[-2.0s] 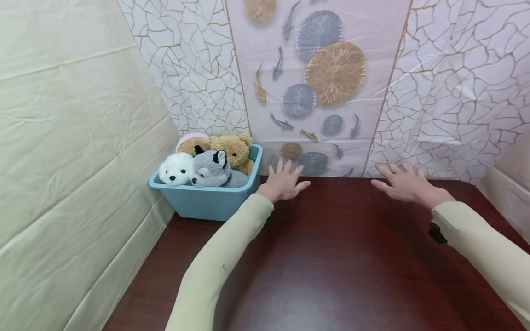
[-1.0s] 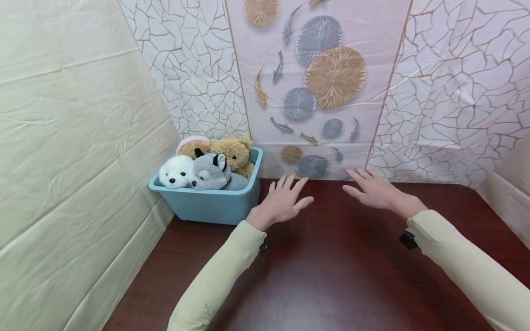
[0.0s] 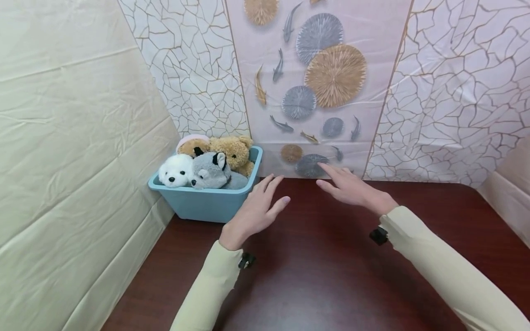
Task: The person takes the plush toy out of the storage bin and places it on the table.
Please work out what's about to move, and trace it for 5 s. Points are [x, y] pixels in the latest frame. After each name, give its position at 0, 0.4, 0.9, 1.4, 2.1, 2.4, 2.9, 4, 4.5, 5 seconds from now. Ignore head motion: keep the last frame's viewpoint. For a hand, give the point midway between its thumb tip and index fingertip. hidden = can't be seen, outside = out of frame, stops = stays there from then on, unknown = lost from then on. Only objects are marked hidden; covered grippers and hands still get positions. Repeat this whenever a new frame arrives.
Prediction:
left hand: [291, 187] [272, 182] [243, 175] [208, 175] [180, 182] [177, 186] [180, 185] [176, 188] stops
right hand: [322, 173] [311, 171] [298, 169] [287, 167] [266, 167] [256, 167] [246, 165] [227, 164] [223, 164] [217, 165]

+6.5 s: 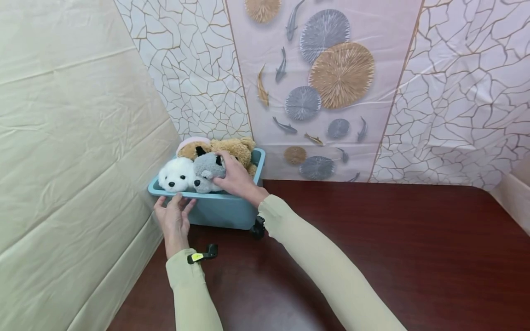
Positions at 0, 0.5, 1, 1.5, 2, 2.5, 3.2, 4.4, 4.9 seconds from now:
gray husky plush toy: [211, 173] [212, 171] [216, 169] [218, 167] [221, 164] [224, 158] [230, 151] [256, 138] [275, 151]
right hand: [220, 165] [222, 161] [225, 156] [226, 151] [228, 143] [235, 136] [247, 126] [276, 111] [293, 119]

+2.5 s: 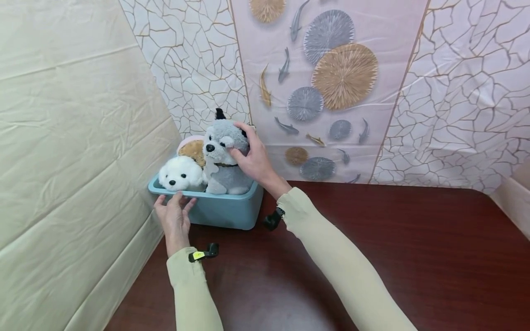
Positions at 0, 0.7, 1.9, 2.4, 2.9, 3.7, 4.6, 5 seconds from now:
gray husky plush toy: [227, 157] [234, 151] [261, 138] [281, 151] [300, 152] [318, 170] [318, 179] [315, 179]
right hand: [237, 136] [250, 125] [279, 111] [297, 119] [320, 123] [333, 141] [329, 155] [326, 156]

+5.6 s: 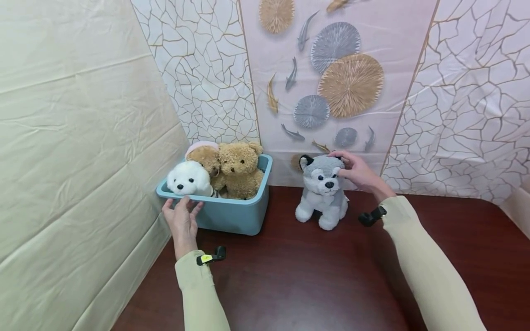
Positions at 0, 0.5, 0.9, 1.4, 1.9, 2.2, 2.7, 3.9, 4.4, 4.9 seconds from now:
right hand: [337, 165] [341, 172] [340, 172] [338, 173] [340, 173] [341, 170] [338, 162] [306, 154] [292, 150] [275, 151]

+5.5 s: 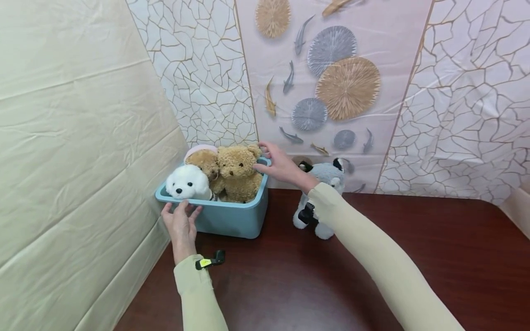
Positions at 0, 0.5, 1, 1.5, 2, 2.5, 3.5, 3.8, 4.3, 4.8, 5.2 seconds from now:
large tan teddy bear: [238, 175] [238, 175] [238, 175] [238, 175] [236, 176] [235, 178] [231, 180] [233, 177] [231, 174] [229, 170] [235, 159]
right hand: [261, 154] [257, 155] [254, 156] [254, 155] [247, 160] [244, 168] [238, 173] [241, 168] [237, 165] [235, 157] [241, 140]

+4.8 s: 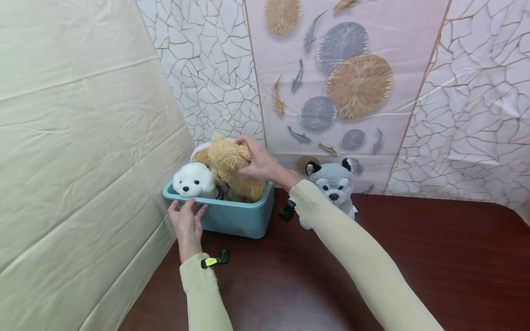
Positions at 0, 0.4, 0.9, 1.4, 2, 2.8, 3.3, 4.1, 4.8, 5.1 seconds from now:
large tan teddy bear: [236, 169] [242, 159] [247, 146] [258, 130] [270, 117] [308, 110] [340, 112] [398, 145] [405, 173] [402, 176]
right hand: [242, 157] [248, 140] [260, 125] [278, 106] [295, 90] [337, 82] [376, 80] [438, 102] [434, 134] [426, 139]

